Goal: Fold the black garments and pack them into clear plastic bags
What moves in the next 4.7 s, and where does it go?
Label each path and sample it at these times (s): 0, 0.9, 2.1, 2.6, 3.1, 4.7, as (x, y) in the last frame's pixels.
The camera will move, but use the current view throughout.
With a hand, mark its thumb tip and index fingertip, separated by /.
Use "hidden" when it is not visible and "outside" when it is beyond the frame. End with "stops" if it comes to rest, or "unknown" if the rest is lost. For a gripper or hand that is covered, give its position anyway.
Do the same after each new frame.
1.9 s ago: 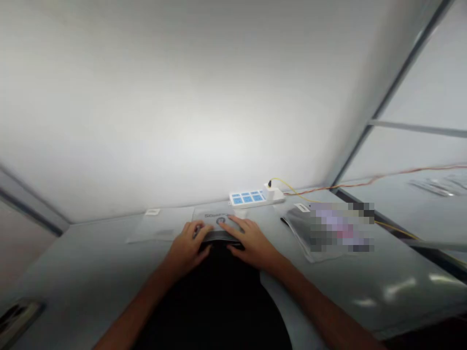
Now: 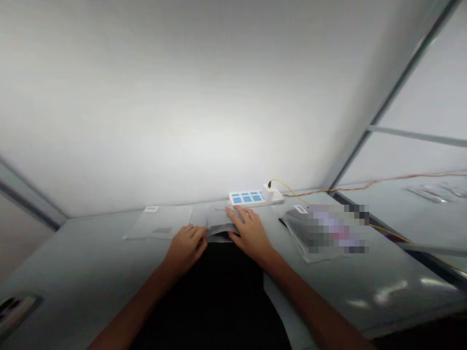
clear plastic bag containing a black garment with logo waistband: (217, 222) (211, 224) (305, 227) (319, 232) (314, 234) (314, 234)
black garment: (217, 299) (217, 299) (217, 299) (217, 299) (208, 338) (209, 308)
left hand: (204, 237)/(210, 231) (193, 236)/(206, 213) (194, 239)/(206, 220) (196, 261)/(205, 232) outside (193, 326)/(191, 302)
right hand: (230, 231)/(227, 209) (232, 240)/(218, 214) (287, 221)/(285, 203) (280, 252)/(280, 222) outside/(263, 348) outside/(232, 314)

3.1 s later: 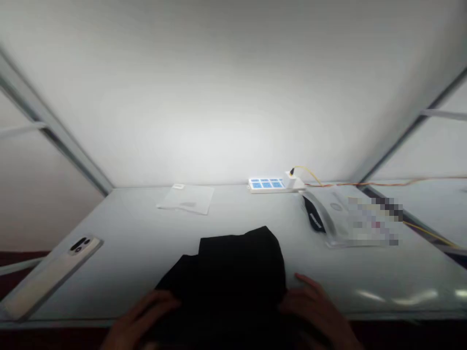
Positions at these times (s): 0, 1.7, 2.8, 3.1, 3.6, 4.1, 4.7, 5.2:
black garment: (228, 287) (229, 266) (223, 280) (221, 273) (220, 281) (215, 278) (219, 290) (225, 263)
clear plastic bag with white label: (188, 198) (188, 198) (188, 198) (188, 198) (188, 198) (188, 198) (188, 198) (200, 206)
left hand: (162, 305)/(175, 286) (216, 276)/(213, 260) (211, 296)/(199, 286) (204, 297)/(211, 282) (199, 341)/(210, 312) (202, 254)/(198, 249) (219, 311)/(222, 281) unknown
right hand: (288, 316)/(274, 303) (261, 329)/(251, 270) (236, 293)/(238, 261) (237, 302)/(233, 270) (251, 314)/(230, 301) (228, 256)/(230, 236) (207, 219)/(204, 213) (215, 216)/(215, 220)

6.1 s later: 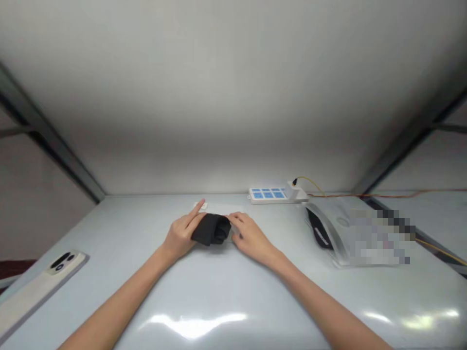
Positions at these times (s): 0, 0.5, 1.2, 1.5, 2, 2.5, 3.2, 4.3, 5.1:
black garment: (212, 229) (223, 228) (216, 226) (215, 226) (219, 224) (226, 219) hidden (326, 215) (327, 218)
clear plastic bag with white label: (219, 210) (221, 216) (217, 218) (218, 220) (222, 221) (228, 219) hidden (334, 220) (332, 223)
left hand: (199, 225)/(207, 215) (206, 223)/(213, 220) (197, 228)/(210, 214) (199, 226)/(211, 216) (214, 233)/(222, 218) (206, 229)/(223, 215) (221, 250)/(232, 231) (223, 253)/(236, 242) (219, 236)/(222, 218)
right hand: (237, 231)/(222, 218) (239, 229)/(222, 217) (239, 232)/(225, 214) (237, 240)/(213, 220) (225, 244)/(218, 218) (220, 267)/(219, 226) unknown

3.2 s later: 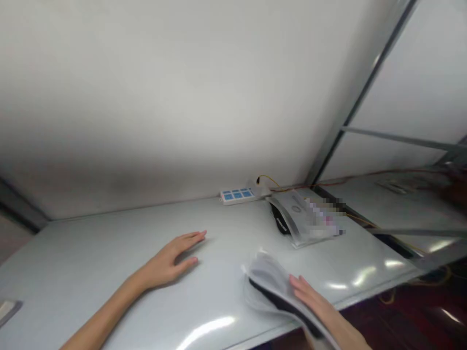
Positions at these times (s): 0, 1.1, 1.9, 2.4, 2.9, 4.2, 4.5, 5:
left hand: (194, 257)/(204, 235) (197, 259)/(209, 246) (193, 243)/(195, 225) (191, 245)/(195, 228) (187, 243)/(196, 230) stops

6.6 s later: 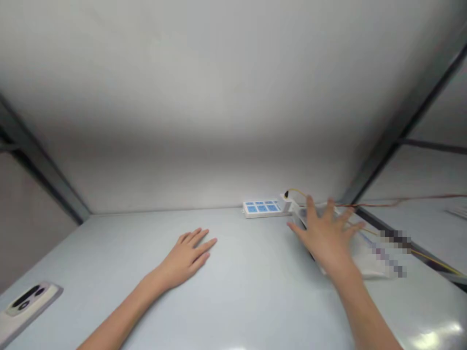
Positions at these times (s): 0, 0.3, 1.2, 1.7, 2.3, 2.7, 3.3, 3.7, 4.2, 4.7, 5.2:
black garment: (314, 223) (311, 218) (231, 251) (230, 253) (226, 274) (248, 321) (245, 299) (243, 291) (240, 309) (228, 290) (213, 311)
clear plastic bag with white label: (328, 236) (314, 226) (238, 248) (236, 251) (241, 271) (203, 234) (178, 223) stops
left hand: (207, 254)/(217, 242) (206, 254)/(217, 242) (220, 269)/(235, 267) (210, 264)/(227, 261) (220, 265)/(226, 258) (233, 315)/(235, 325) (228, 303)/(242, 288) (234, 317)/(244, 278) (235, 349)/(250, 297) (240, 292)/(235, 268) (201, 271)/(190, 251)
right hand: (286, 218)/(302, 199) (313, 214)/(310, 196) (232, 223)/(227, 228) (232, 225)/(228, 229) (236, 233)/(240, 246) (209, 212)/(211, 216) (182, 234)/(178, 223) (253, 269)/(244, 241) (273, 317)/(258, 276) (268, 274)/(257, 253) outside/(225, 332)

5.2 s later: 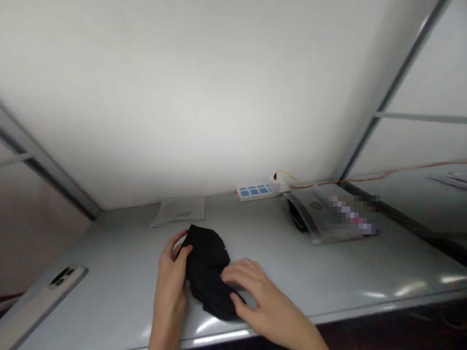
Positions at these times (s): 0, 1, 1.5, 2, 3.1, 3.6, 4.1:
clear plastic bag containing a black garment with logo waistband: (320, 214) (320, 214) (320, 214) (320, 214) (312, 206) (250, 243) (224, 252)
black garment: (209, 272) (217, 267) (221, 253) (215, 262) (176, 289) stops
left hand: (196, 243)/(188, 230) (233, 257)/(230, 230) (217, 246)/(216, 233) (228, 294)/(226, 266) (213, 277)/(218, 250) (234, 260)/(233, 239) (229, 275)/(228, 258)
right hand: (234, 297)/(218, 284) (254, 237)/(251, 234) (241, 249)/(239, 231) (246, 289)/(246, 282) (308, 211)/(311, 198) (260, 238)/(253, 218) (242, 263)/(229, 241)

